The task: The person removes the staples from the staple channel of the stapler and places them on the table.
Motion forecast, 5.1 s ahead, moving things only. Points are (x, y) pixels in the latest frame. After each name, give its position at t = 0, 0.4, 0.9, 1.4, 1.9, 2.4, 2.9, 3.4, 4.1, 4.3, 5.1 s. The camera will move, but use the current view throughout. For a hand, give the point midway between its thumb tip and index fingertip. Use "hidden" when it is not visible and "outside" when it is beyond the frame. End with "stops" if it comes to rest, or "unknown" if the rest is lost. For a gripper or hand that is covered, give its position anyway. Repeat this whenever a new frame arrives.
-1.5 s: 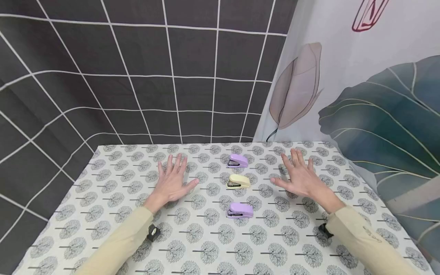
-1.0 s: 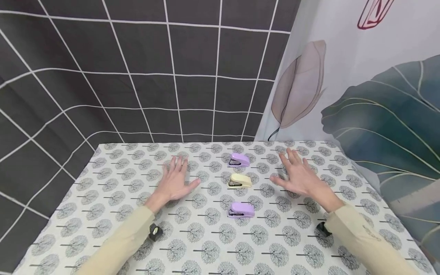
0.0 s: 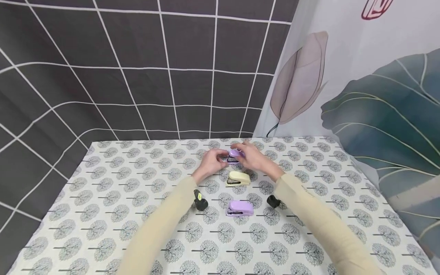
purple stapler: (234, 157) (235, 156) (234, 156) (237, 157) (241, 158) (242, 158) (243, 159) (244, 158) (245, 159) (245, 159) (235, 160)
right hand: (237, 153) (235, 154) (235, 154) (242, 152) (249, 151) (251, 152) (256, 153) (259, 154) (262, 155) (267, 146) (242, 157)

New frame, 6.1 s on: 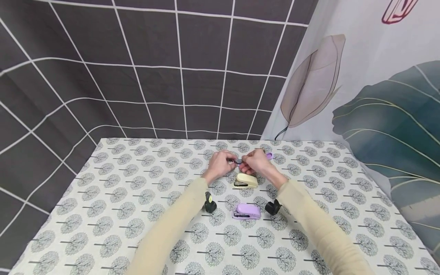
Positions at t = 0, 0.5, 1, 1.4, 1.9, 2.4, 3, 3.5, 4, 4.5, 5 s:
purple stapler: (241, 162) (241, 162) (241, 162) (241, 162) (241, 162) (244, 162) (246, 163) (248, 163) (250, 162) (252, 161) (253, 161)
strip of staples: hidden hidden hidden (244, 158) (246, 158) (249, 155) (255, 153) (260, 150) (268, 148) (276, 147) (284, 148)
right hand: (245, 161) (246, 162) (244, 163) (244, 161) (245, 159) (249, 156) (253, 153) (258, 150) (264, 148) (272, 147) (281, 148)

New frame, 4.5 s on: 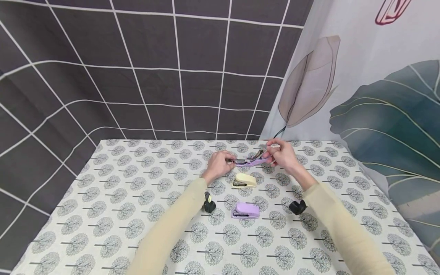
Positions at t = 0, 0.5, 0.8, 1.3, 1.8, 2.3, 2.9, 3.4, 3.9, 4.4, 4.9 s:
strip of staples: (274, 147) (282, 148) (285, 150) (286, 156) (284, 160) (283, 163) (280, 165) (280, 164) (280, 165) (276, 166) (276, 166)
right hand: (270, 147) (279, 148) (282, 149) (285, 155) (283, 161) (282, 164) (281, 166) (281, 167) (281, 167) (285, 167) (286, 168)

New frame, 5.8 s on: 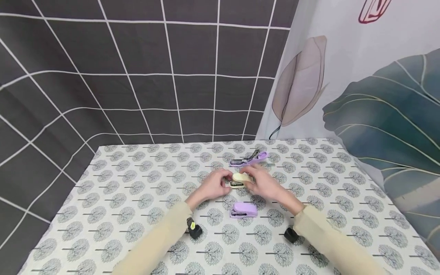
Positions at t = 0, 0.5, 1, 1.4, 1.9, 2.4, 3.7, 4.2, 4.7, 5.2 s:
yellow stapler: (241, 180) (240, 180) (239, 179) (238, 179) (238, 179) (242, 180) (247, 182) (248, 182) stops
right hand: (245, 180) (243, 179) (239, 178) (238, 179) (239, 180) (249, 177) (262, 176) (264, 176) (266, 178) (269, 180)

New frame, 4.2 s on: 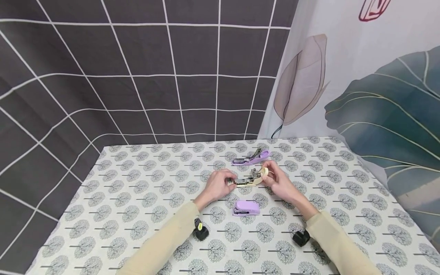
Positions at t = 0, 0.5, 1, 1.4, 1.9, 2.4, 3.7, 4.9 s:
yellow stapler: (250, 181) (252, 180) (254, 181) (253, 181) (251, 182) (243, 182) (242, 183) (240, 183)
right hand: (266, 175) (268, 177) (272, 179) (271, 177) (271, 167) (254, 177) (247, 184) (244, 183)

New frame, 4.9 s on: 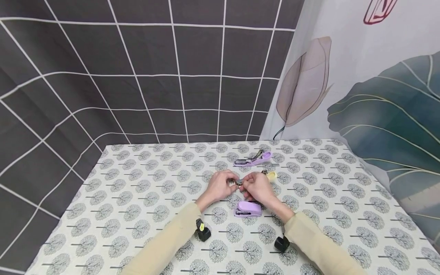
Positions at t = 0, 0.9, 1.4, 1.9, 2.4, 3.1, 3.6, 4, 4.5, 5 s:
yellow stapler: (241, 183) (241, 184) (242, 184) (244, 184) (246, 184) (250, 183) (253, 182) stops
strip of staples: hidden (245, 179) (248, 178) (253, 176) (259, 172) (267, 170) (275, 170) (282, 169) (289, 171) (294, 175)
right hand: (246, 184) (244, 182) (247, 180) (251, 178) (256, 175) (263, 172) (270, 171) (278, 171) (286, 171) (291, 175)

